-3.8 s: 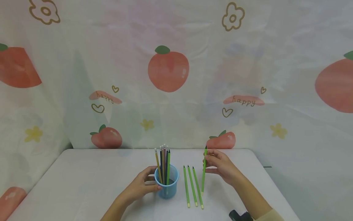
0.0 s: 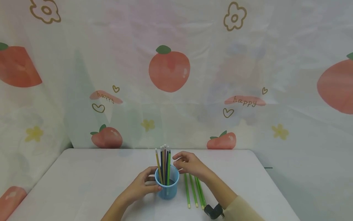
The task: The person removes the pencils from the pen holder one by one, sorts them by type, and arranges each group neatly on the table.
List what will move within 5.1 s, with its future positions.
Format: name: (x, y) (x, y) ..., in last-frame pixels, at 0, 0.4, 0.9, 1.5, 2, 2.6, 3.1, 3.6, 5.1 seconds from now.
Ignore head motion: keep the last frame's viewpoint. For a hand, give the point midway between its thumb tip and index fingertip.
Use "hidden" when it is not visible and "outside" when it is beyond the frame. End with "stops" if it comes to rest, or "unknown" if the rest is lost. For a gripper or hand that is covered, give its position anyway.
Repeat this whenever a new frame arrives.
green pencil: (169, 171) (169, 171) (169, 171) (174, 168) (182, 160) (191, 157) (196, 162) (200, 165) (207, 179)
right hand: (180, 161) (177, 162) (176, 162) (182, 159) (191, 151) (200, 149) (204, 152) (207, 155) (212, 166)

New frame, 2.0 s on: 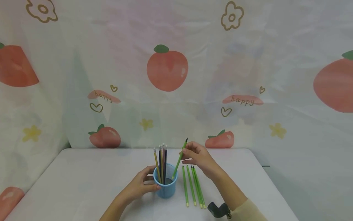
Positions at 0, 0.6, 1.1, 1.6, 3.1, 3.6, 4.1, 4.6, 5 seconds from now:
green pencil: (180, 159) (189, 156) (194, 161) (198, 164) (205, 178) (206, 185) (200, 183) stops
left hand: (167, 175) (167, 175) (167, 175) (167, 175) (167, 175) (167, 175) (167, 175) (166, 174) (161, 163)
right hand: (189, 150) (198, 148) (202, 151) (205, 154) (210, 165) (209, 171) (208, 172) (190, 166) (177, 171)

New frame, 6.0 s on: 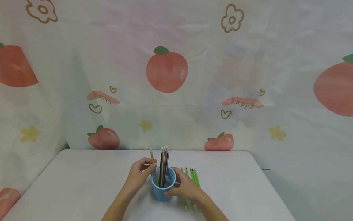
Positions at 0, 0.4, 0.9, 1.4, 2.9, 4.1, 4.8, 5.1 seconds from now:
gold striped pencil: (154, 168) (153, 166) (150, 164) (144, 160) (133, 177) (134, 189) stops
left hand: (163, 162) (161, 159) (157, 156) (151, 151) (143, 165) (145, 177) (145, 177) (147, 171)

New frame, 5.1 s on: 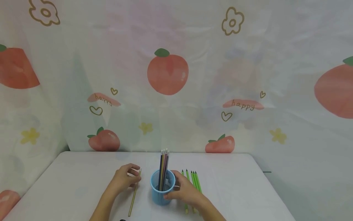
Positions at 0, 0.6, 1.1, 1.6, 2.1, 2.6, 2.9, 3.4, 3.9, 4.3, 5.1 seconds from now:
dark blue striped pencil: (161, 173) (161, 173) (161, 173) (157, 170) (152, 167) (149, 163) (146, 161) (140, 164) (136, 167) (133, 168) (128, 170)
left hand: (147, 173) (162, 166) (168, 169) (164, 165) (159, 161) (155, 157) (151, 156) (147, 155) (145, 155) (142, 154) (138, 156)

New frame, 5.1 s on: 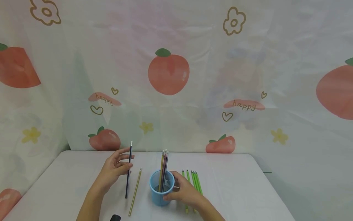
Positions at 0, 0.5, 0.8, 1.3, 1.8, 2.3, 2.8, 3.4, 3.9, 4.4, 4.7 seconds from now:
dark blue striped pencil: (129, 170) (129, 175) (128, 177) (129, 183) (130, 188) (132, 199) stops
left hand: (139, 156) (138, 162) (138, 164) (140, 169) (140, 174) (140, 175) (142, 172) (157, 165) (167, 172) stops

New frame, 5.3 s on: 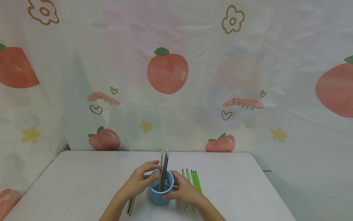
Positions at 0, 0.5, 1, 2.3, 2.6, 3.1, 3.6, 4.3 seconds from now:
yellow striped pencil: (161, 170) (159, 169) (152, 166) (137, 162) (135, 164) (130, 169) (128, 175) (128, 182)
left hand: (167, 170) (168, 170) (160, 163) (141, 151) (141, 153) (138, 156) (137, 161) (138, 170)

